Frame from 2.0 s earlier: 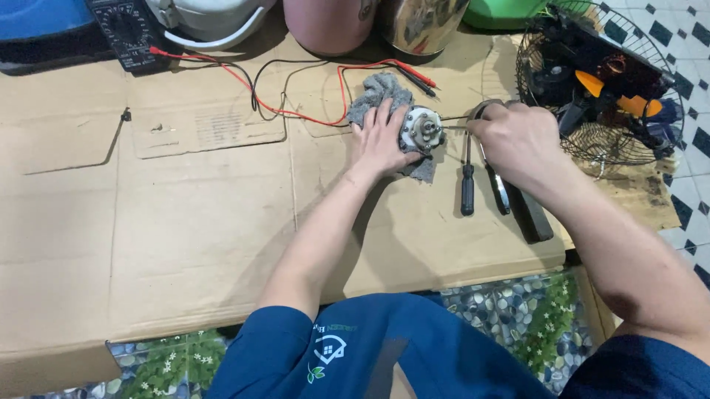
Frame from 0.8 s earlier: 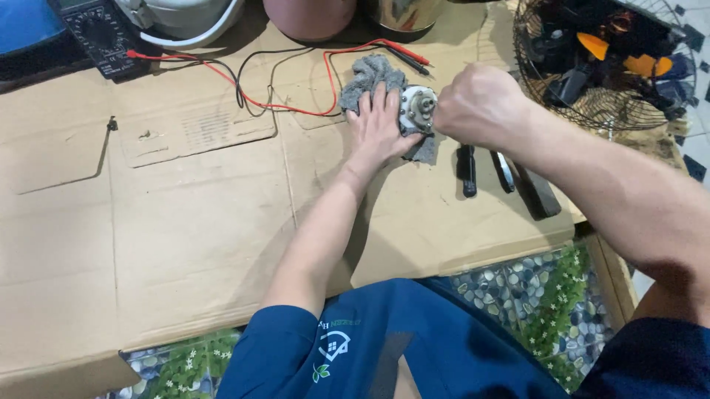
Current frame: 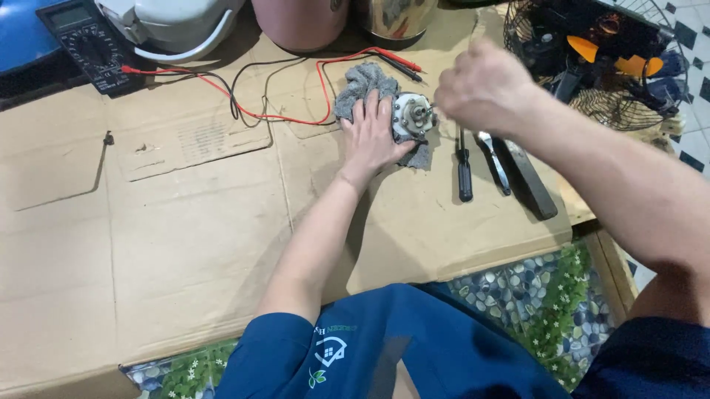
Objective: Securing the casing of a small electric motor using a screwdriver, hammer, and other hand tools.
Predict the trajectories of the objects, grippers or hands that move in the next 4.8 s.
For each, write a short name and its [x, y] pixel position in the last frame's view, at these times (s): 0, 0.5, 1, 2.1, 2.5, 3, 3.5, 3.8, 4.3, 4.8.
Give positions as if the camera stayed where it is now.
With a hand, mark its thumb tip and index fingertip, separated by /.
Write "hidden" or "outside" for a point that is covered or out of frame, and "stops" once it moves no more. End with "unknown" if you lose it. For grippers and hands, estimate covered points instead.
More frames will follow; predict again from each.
right hand: [462, 107]/[470, 96] [448, 78]/[455, 85] [436, 91]/[441, 104] [453, 59]/[462, 84] [450, 83]/[458, 96] [430, 90]/[439, 87] [418, 96]/[425, 98] [415, 99]/[426, 96] [425, 87]/[438, 101] [429, 79]/[433, 92]

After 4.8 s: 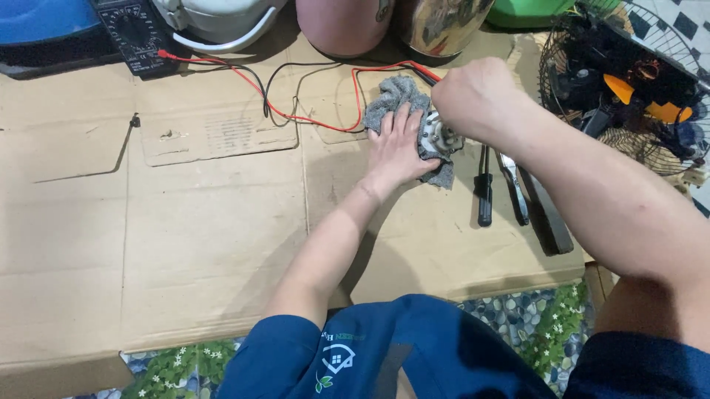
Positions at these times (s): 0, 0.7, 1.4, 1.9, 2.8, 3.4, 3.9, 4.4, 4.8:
right hand: [466, 99]/[468, 113] [451, 105]/[447, 104] [476, 112]/[466, 121] [459, 115]/[456, 119] [435, 118]/[447, 128] [445, 119]/[448, 126] [444, 123]/[451, 132] [447, 123]/[450, 117] [446, 114]/[449, 118]

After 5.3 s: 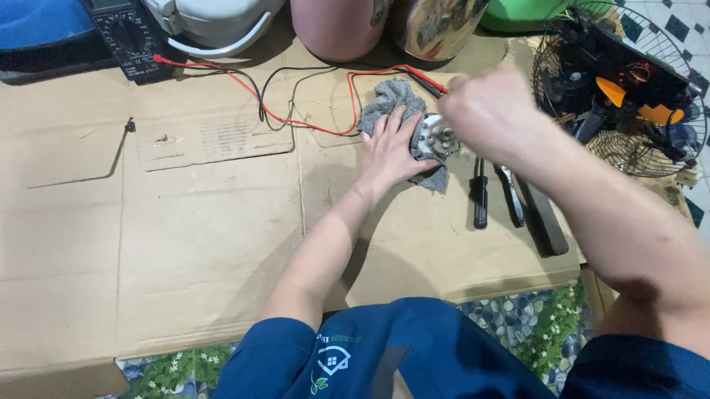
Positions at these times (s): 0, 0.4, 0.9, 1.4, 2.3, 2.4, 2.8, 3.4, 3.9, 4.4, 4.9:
right hand: [459, 113]/[472, 118] [462, 120]/[465, 128] [453, 123]/[462, 131] [451, 121]/[457, 131] [471, 113]/[463, 115] [470, 113]/[463, 114] [455, 110]/[448, 112] [487, 110]/[477, 120] [479, 106]/[481, 117] [475, 107]/[473, 121] [465, 106]/[454, 113]

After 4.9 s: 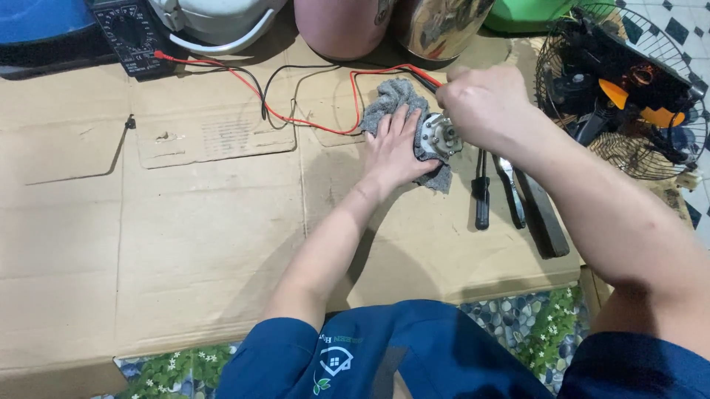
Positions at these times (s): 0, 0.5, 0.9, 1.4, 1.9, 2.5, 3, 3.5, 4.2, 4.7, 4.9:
clear-handled tester screwdriver: [441, 118] [437, 120] [509, 113] [471, 224] [478, 241] [479, 242] [483, 241] [512, 196] [499, 197] stops
black-handled screwdriver: [481, 194] [481, 194] [481, 194] [481, 194] [481, 194] [481, 194] [481, 194] [481, 194] [483, 194] [523, 183] [524, 168]
left hand: [438, 164]/[418, 109] [437, 164]/[416, 109] [435, 164]/[415, 109] [428, 160]/[406, 108] [425, 166]/[413, 115] [430, 169]/[417, 114] [425, 174]/[418, 118] stops
right hand: [469, 107]/[458, 114] [470, 113]/[455, 117] [523, 112]/[523, 108] [484, 227]/[482, 222] [472, 236]/[478, 225] [470, 236]/[476, 226] [473, 241]/[477, 234] [498, 213]/[510, 194] [470, 224]/[487, 213] [510, 176]/[526, 177] [499, 168]/[522, 167]

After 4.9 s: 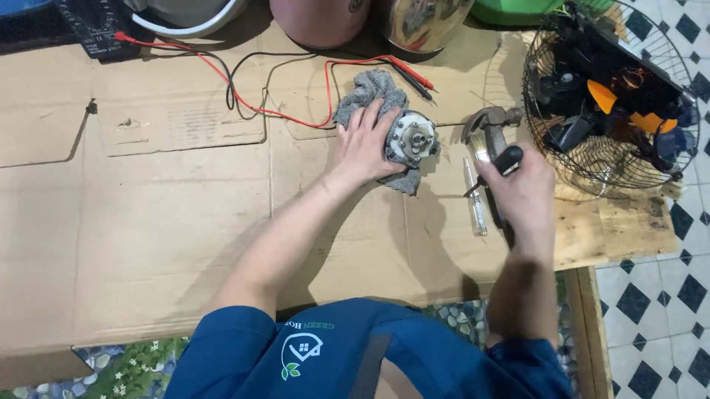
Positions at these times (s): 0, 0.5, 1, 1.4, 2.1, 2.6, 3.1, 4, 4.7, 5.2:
black-handled screwdriver: [497, 170] [462, 113] [449, 112] [449, 106] [449, 105] [454, 107] [434, 103] [433, 110] [431, 112] [425, 127]
right hand: [477, 168]/[500, 167] [439, 109]/[465, 104] [445, 89]/[461, 92] [439, 81]/[458, 91] [444, 75]/[466, 88] [459, 73]/[475, 89] [426, 102]/[441, 78] [431, 114]/[435, 97] [432, 104]/[435, 98] [424, 142]/[421, 130]

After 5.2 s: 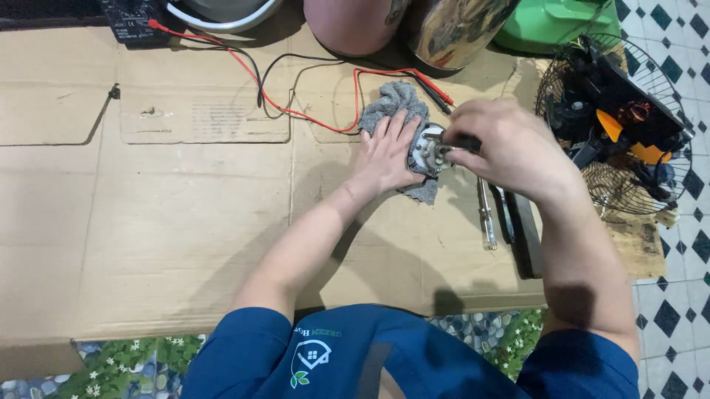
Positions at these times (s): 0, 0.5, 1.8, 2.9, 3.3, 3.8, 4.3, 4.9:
black-handled screwdriver: [460, 141] [460, 132] [455, 134] [444, 145] [442, 146] [444, 145] [433, 149] [448, 145]
right hand: [451, 155]/[448, 143] [472, 141]/[455, 120] [467, 139]/[469, 126] [442, 151]/[457, 139] [442, 155]/[452, 140] [452, 161]/[457, 137] [455, 145]/[448, 152] [461, 156]/[465, 135]

